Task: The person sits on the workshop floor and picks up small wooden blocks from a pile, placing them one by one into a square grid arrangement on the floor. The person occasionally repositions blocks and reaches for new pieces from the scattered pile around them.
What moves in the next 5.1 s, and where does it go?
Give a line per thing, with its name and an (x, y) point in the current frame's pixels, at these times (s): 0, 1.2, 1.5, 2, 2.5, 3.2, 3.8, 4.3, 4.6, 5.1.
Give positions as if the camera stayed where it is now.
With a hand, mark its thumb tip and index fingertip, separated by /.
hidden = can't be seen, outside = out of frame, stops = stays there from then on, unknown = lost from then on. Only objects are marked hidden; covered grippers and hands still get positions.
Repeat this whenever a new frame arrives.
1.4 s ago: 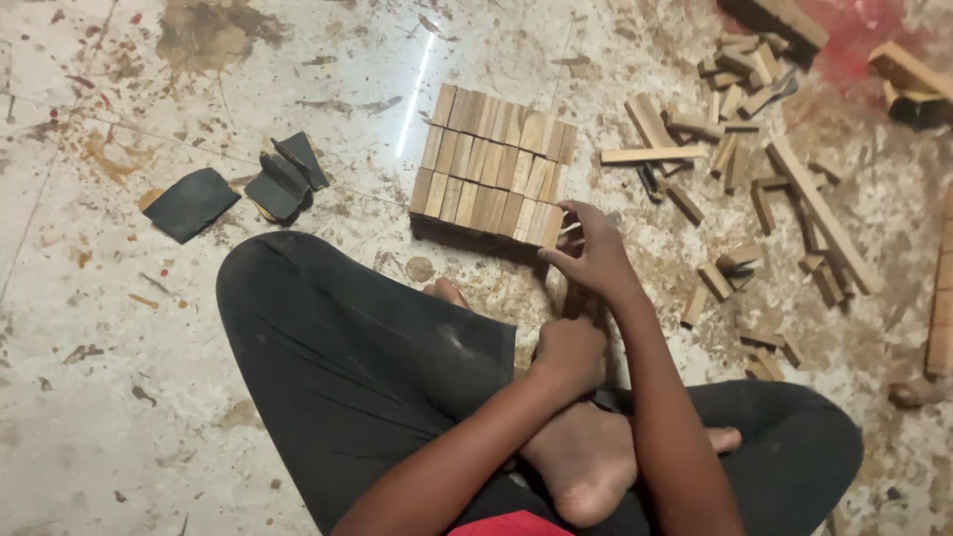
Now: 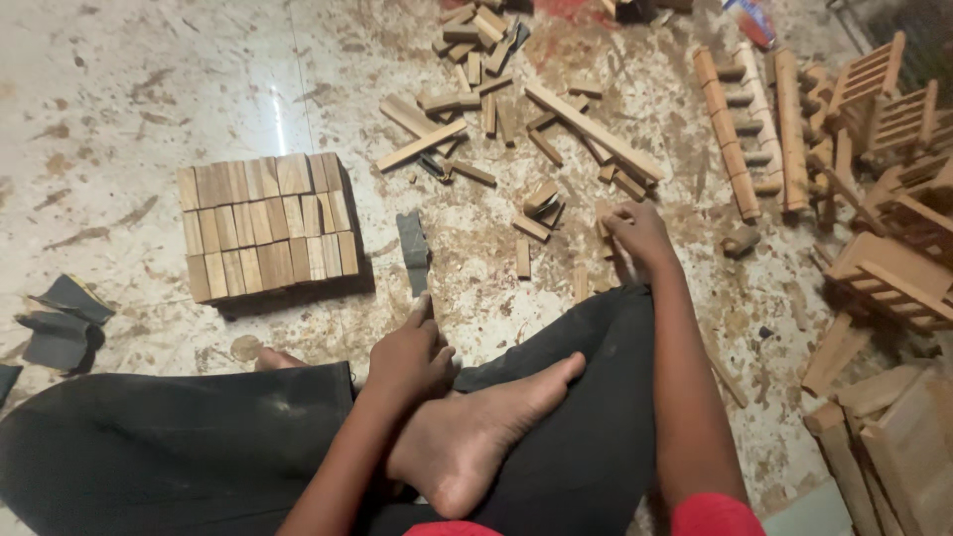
small pale wooden block: (608, 226) (589, 221) (585, 229) (429, 255) (353, 192) (346, 201) stops
left hand: (449, 353)/(435, 345) (457, 316)/(454, 304) (461, 329)/(448, 312) (461, 340)/(451, 327) (484, 335)/(476, 324) (497, 335)/(488, 316) (503, 334)/(492, 316) (473, 328)/(465, 314) (394, 287)/(392, 284) (392, 284)/(385, 280)
right hand: (603, 220)/(607, 223) (572, 236)/(592, 207) (569, 242)/(594, 219) (444, 272)/(448, 231) (376, 216)/(378, 172) (363, 210)/(364, 174) (354, 202)/(365, 179) (393, 199)/(387, 170) (385, 200)/(377, 174) (374, 205)/(361, 180)

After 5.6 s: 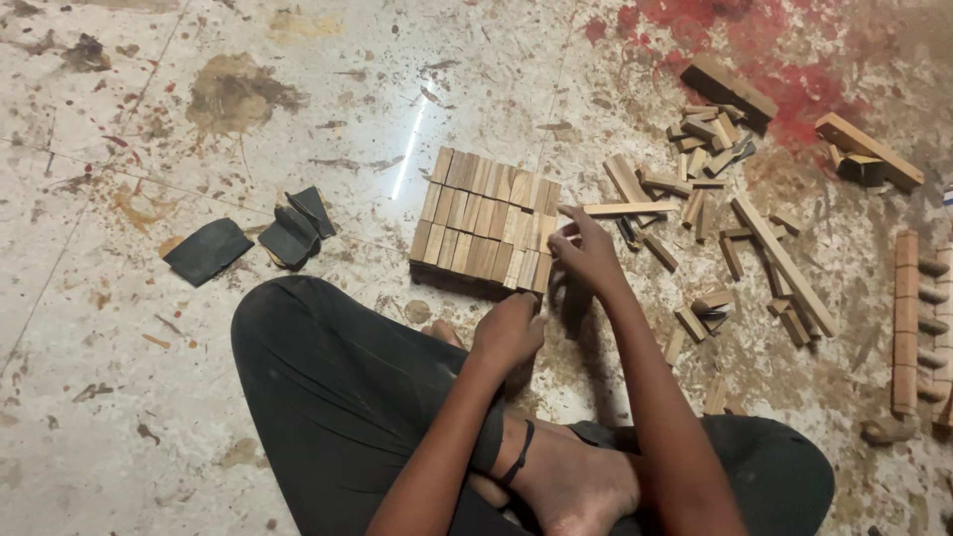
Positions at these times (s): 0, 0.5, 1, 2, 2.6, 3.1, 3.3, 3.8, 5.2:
small wooden block: (675, 345) (675, 345) (675, 345) (675, 345) (675, 345) (675, 345) (675, 345) (672, 353) (648, 345)
left hand: (541, 318)/(531, 309) (533, 318)/(522, 309) (531, 310)/(517, 310) (531, 305)/(518, 306) (535, 310)/(528, 302) (544, 362)/(555, 335) (532, 367)/(550, 337) (542, 369)/(558, 344) (546, 373)/(560, 341)
right hand: (554, 242)/(559, 211) (551, 259)/(557, 235) (543, 260)/(555, 240) (549, 278)/(553, 238) (544, 277)/(547, 241) (723, 356)/(729, 339) (678, 342)/(679, 320) (672, 378)/(673, 329) (630, 368)/(654, 326)

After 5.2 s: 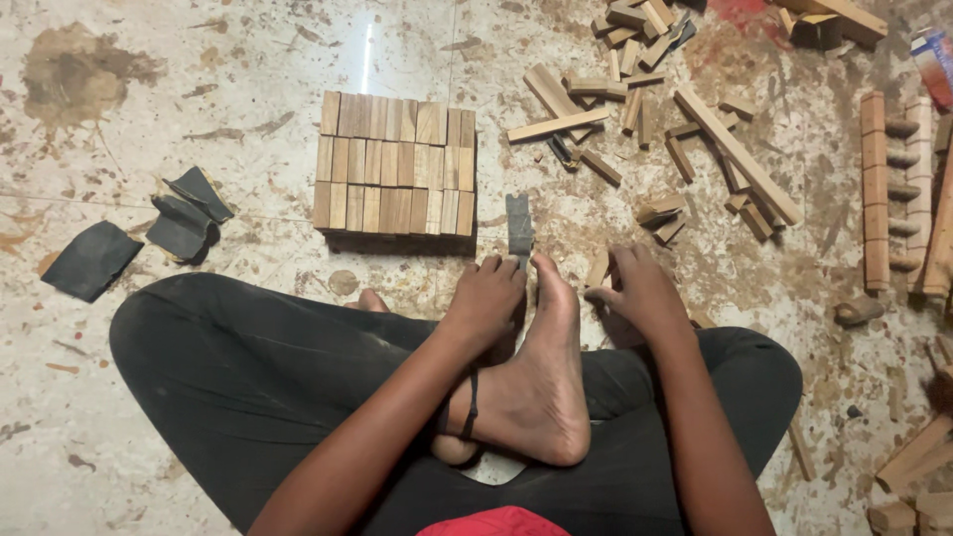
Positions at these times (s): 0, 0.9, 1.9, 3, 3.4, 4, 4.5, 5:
small wooden block: (599, 268) (595, 267) (514, 232) (511, 217) (472, 121) (471, 117) (462, 122) (462, 122)
left hand: (506, 315)/(514, 281) (512, 307)/(520, 280) (526, 323)/(529, 309) (533, 339)/(532, 306) (539, 339)/(536, 313) (550, 329)/(548, 302) (551, 313)/(551, 293) (573, 257)/(570, 252)
right hand: (591, 295)/(611, 247) (597, 296)/(610, 237) (529, 257)/(515, 231) (531, 240)/(514, 210) (490, 140)/(482, 103) (502, 123)/(472, 89) (553, 209)/(536, 153) (912, 409)/outside

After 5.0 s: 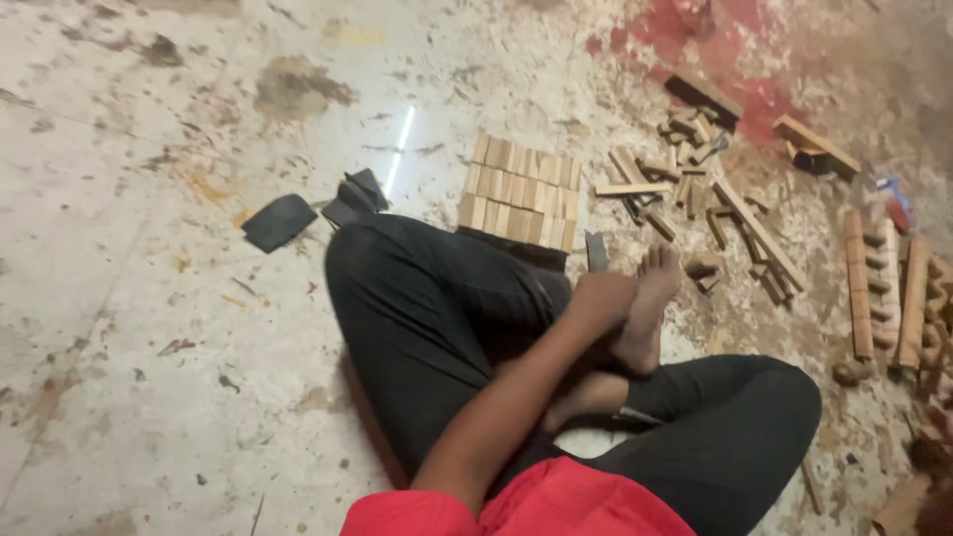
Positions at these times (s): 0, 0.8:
left hand: (627, 297)/(624, 294) (594, 363)/(578, 365)
right hand: (900, 434)/(931, 411) (777, 326)/(754, 276)

